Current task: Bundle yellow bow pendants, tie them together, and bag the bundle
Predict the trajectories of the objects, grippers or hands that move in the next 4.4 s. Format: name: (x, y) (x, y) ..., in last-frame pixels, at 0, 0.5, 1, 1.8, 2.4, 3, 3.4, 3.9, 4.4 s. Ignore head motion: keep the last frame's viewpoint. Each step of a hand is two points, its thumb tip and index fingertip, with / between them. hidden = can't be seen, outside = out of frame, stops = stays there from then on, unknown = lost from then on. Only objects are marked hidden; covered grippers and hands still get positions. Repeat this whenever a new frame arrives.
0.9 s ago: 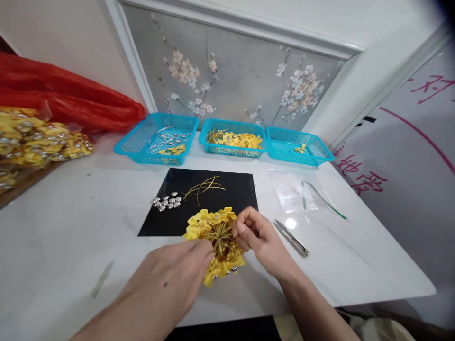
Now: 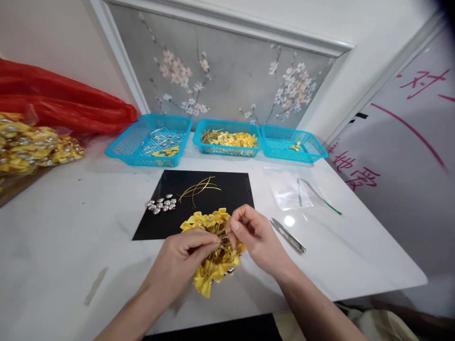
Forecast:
short pale tie string: (224, 239) (223, 235) (219, 240) (219, 240) (216, 239) (214, 238) (214, 238) (214, 236) (212, 240)
left hand: (218, 243)/(224, 246) (214, 242)/(218, 247) (214, 242)/(222, 248) (211, 242)/(217, 248) (206, 238)/(217, 232) (205, 236)/(217, 228) (205, 236)/(217, 227) (205, 235)/(217, 228) (204, 237)/(219, 224)
right hand: (232, 221)/(234, 230) (234, 216)/(235, 223) (219, 250)/(217, 246) (221, 240)/(221, 244) (223, 236)/(215, 243) (220, 233)/(214, 241) stops

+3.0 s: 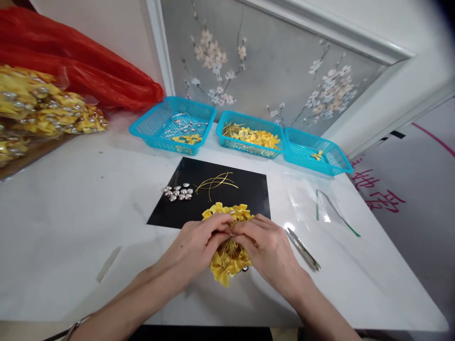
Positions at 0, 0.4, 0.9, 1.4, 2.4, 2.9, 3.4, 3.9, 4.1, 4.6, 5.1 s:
left hand: (224, 231)/(237, 225) (223, 231)/(236, 224) (224, 230)/(236, 225) (223, 232)/(239, 221) (221, 231)/(233, 223) (218, 230)/(231, 220) (221, 228)/(227, 230) (223, 233)/(230, 232) (224, 229)/(229, 235) (220, 226)/(231, 227) (222, 225)/(230, 231)
right hand: (240, 230)/(232, 238) (244, 231)/(232, 239) (242, 231)/(232, 238) (242, 230)/(231, 238) (250, 230)/(238, 236) (253, 228)/(243, 221) (254, 229)/(245, 223) (248, 229)/(240, 233) stops

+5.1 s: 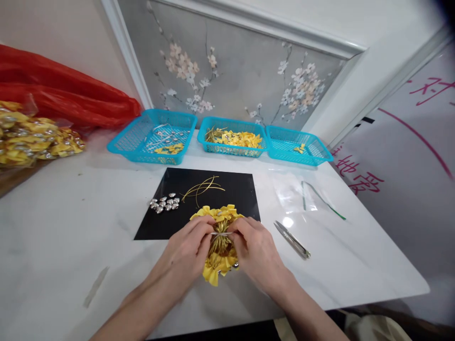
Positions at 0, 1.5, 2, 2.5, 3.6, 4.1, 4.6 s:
bundle of yellow bow pendants: (218, 242) (212, 251) stops
short pale tie string: (221, 234) (214, 245) stops
clear plastic bag: (294, 191) (299, 191) (305, 179) (308, 153) (136, 291) (59, 288) (66, 319)
right hand: (238, 232)/(230, 238) (288, 201)/(284, 200) (333, 149)/(325, 159) (367, 115)/(344, 134) (224, 164)/(229, 172) (167, 198)/(181, 179) unknown

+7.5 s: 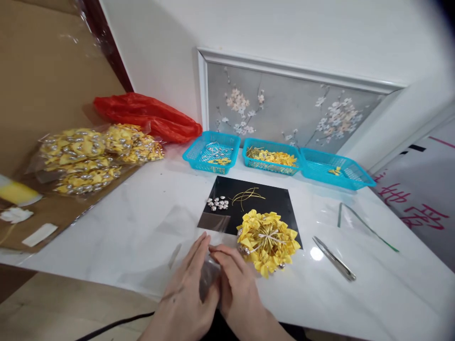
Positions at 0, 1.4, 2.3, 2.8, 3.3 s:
bundle of yellow bow pendants: (267, 242) (267, 242) (263, 238) (275, 266) (239, 269)
clear plastic bag: (186, 248) (179, 233) (196, 247) (198, 247) (183, 257)
right hand: (225, 273)/(210, 253) (222, 232)/(209, 223) (272, 238)/(253, 229) (295, 247)/(275, 245) (242, 261)/(238, 256)

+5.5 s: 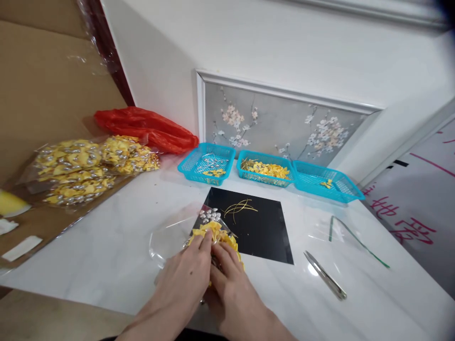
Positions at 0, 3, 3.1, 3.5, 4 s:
bundle of yellow bow pendants: (212, 252) (235, 264) (238, 254) (232, 258) (235, 254)
clear plastic bag: (189, 246) (245, 260) (246, 251) (235, 253) (237, 246)
right hand: (208, 283)/(199, 257) (296, 232)/(305, 253) (296, 232)/(304, 252) (266, 252)/(261, 236) (291, 235)/(291, 244)

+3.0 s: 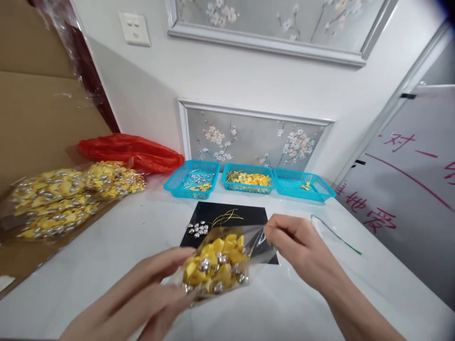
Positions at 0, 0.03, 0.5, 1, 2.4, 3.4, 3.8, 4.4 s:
bundle of yellow bow pendants: (215, 265) (218, 257) (215, 263) (217, 258) (252, 267) (215, 284) (218, 278) (220, 281)
clear plastic bag: (224, 260) (225, 253) (217, 258) (219, 251) (250, 264) (219, 273) (217, 268) (219, 273)
right hand: (265, 231)/(272, 247) (265, 231)/(272, 246) (245, 252)/(241, 240) (263, 234)/(264, 243) (272, 236)/(268, 239) (258, 243)/(245, 224) (228, 227)/(218, 229) (228, 236)/(223, 240)

